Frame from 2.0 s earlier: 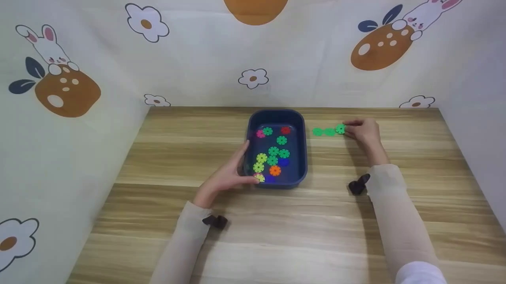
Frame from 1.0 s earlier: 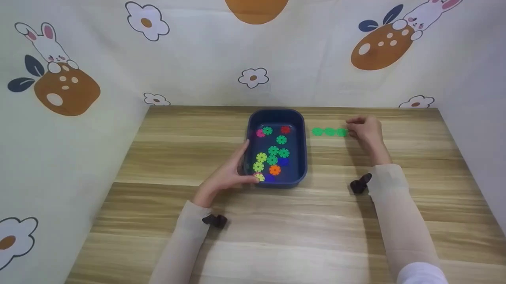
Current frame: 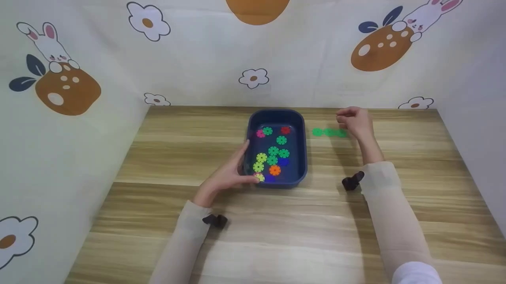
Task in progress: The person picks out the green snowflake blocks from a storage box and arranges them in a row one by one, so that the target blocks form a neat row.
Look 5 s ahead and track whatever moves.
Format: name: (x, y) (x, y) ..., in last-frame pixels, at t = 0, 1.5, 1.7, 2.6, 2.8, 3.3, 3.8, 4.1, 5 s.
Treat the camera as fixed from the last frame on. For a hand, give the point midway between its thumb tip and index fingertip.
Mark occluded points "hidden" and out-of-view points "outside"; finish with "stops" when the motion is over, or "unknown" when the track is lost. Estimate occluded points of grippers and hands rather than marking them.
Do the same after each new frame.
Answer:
green snowflake block: (268, 131) (268, 131) (268, 131) (268, 131) (268, 131) (267, 130) (262, 135) (260, 143) (259, 155)
right hand: (334, 118) (291, 117) (285, 119) (269, 123) (269, 125) (265, 132) (261, 139) (259, 146) (259, 154)

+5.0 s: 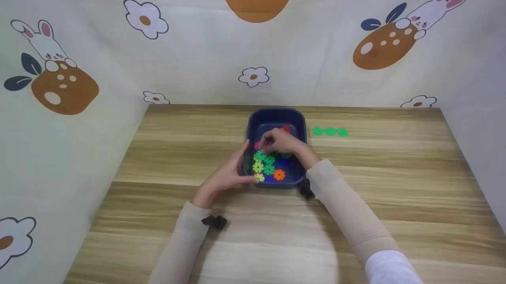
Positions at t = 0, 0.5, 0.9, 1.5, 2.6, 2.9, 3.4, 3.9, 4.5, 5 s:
green snowflake block: (259, 155) (260, 154) (262, 147) (277, 131) (315, 115) (327, 114) (343, 116) (351, 121) (354, 126) (354, 130)
right hand: (259, 153) (258, 151) (261, 145) (278, 130) (317, 114) (328, 113) (344, 116) (352, 121) (353, 126) (355, 129)

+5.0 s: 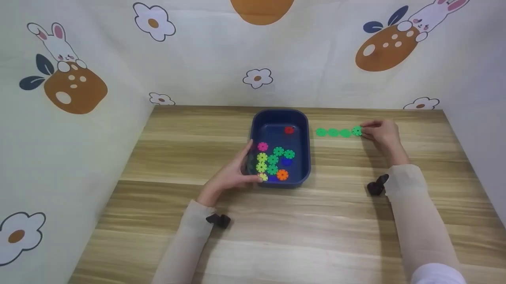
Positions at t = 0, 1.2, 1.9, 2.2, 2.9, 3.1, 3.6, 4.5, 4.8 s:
right hand: (358, 130) (355, 120) (328, 110) (315, 110) (288, 120) (282, 123) (270, 137) (271, 155) (269, 152)

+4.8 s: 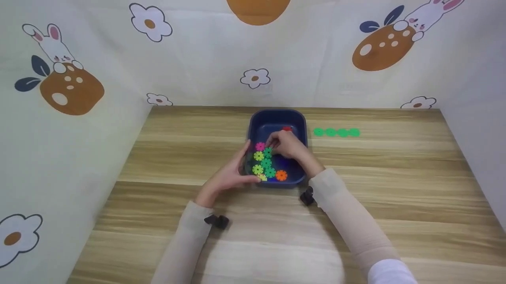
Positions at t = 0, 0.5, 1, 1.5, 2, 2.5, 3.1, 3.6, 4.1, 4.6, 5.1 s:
green snowflake block: (267, 152) (267, 147) (270, 139) (280, 130) (297, 121) (318, 117) (344, 117) (361, 121) (365, 127) (366, 131) (366, 133)
right hand: (267, 152) (266, 145) (269, 138) (280, 129) (297, 120) (318, 116) (345, 116) (363, 121) (367, 128) (368, 131) (370, 127)

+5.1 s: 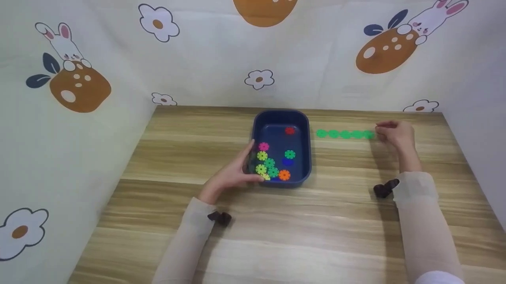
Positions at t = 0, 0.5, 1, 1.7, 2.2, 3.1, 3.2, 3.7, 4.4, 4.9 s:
right hand: (373, 129) (365, 122) (351, 119) (326, 122) (300, 129) (263, 150) (263, 152) (266, 163) (266, 165) (264, 159)

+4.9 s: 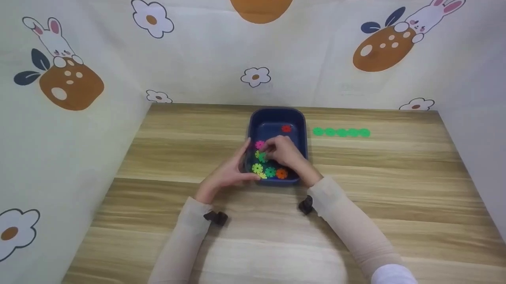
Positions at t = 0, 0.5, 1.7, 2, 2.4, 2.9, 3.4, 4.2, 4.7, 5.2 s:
green snowflake block: (263, 157) (269, 148) (311, 120) (325, 116) (345, 115) (365, 118) (375, 123) (378, 131) stops
right hand: (260, 157) (265, 148) (310, 119) (324, 115) (345, 114) (365, 117) (375, 122) (378, 131) stops

